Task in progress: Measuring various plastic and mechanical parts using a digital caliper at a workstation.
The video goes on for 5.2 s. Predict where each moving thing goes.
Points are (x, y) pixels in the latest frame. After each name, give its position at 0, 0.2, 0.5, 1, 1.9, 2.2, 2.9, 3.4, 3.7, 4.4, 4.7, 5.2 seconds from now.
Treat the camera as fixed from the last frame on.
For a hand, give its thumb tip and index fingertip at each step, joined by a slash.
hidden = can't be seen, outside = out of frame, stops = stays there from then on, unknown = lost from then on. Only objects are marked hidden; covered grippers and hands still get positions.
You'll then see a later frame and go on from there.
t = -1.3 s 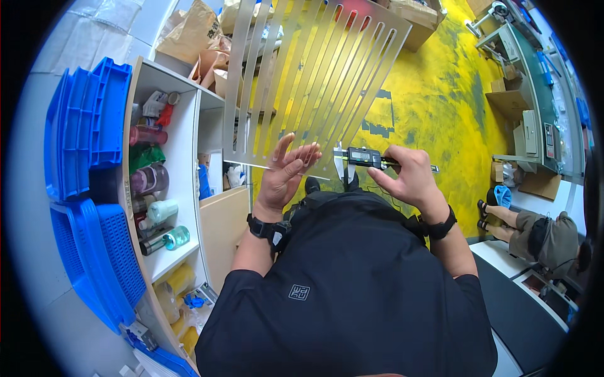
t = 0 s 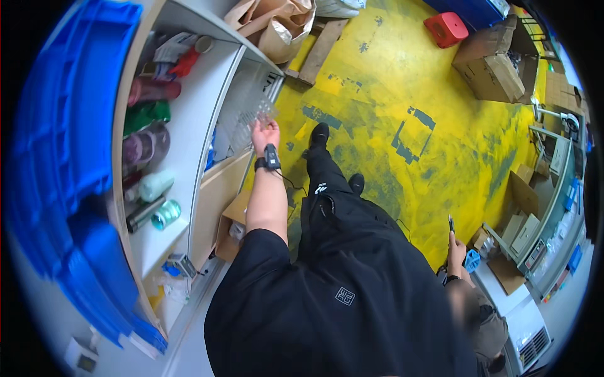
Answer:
clear slotted plastic sheet: (251, 107) (254, 91) (254, 90) hidden hidden hidden hidden hidden hidden hidden hidden hidden
digital caliper: (452, 231) (458, 237) (453, 231) (446, 241) (512, 221) (527, 225) (557, 209) (562, 211) (564, 211) (566, 201) (570, 197) (572, 195)
left hand: (255, 120)/(257, 117) (250, 100)/(253, 97) (245, 97)/(250, 95) (310, 126)/(311, 125) (456, 85)/(454, 87) (499, 87)/(497, 87) (534, 104)/(532, 104) (541, 107)/(540, 106) (567, 132)/(565, 132) (583, 150)/(582, 148) (580, 153)/(579, 153) (577, 166)/(577, 166)
right hand: (452, 234)/(453, 249) (459, 238)/(452, 250) (453, 234)/(447, 250) (447, 242)/(436, 255) (513, 221)/(505, 230) (528, 223)/(520, 231) (558, 209)/(553, 214) (563, 211)/(559, 214) (565, 209)/(561, 211) (567, 202)/(564, 205) (571, 196)/(568, 199) (574, 193)/(571, 193)

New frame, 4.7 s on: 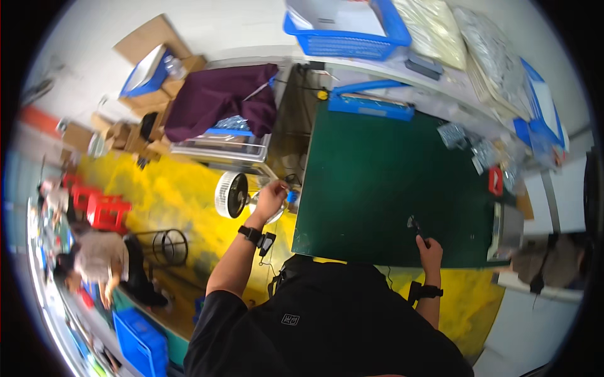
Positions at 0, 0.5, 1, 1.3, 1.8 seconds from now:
digital caliper: (420, 233) (422, 272) (445, 250) (460, 255) (455, 257)
left hand: (284, 188)/(284, 184) (325, 193)/(324, 191) (357, 215)/(354, 214) (365, 239)/(362, 237) (366, 232)/(363, 229)
right hand: (419, 236)/(425, 245) (419, 275)/(421, 287) (445, 251)/(447, 260) (459, 255)/(460, 263) (454, 256)/(454, 263)

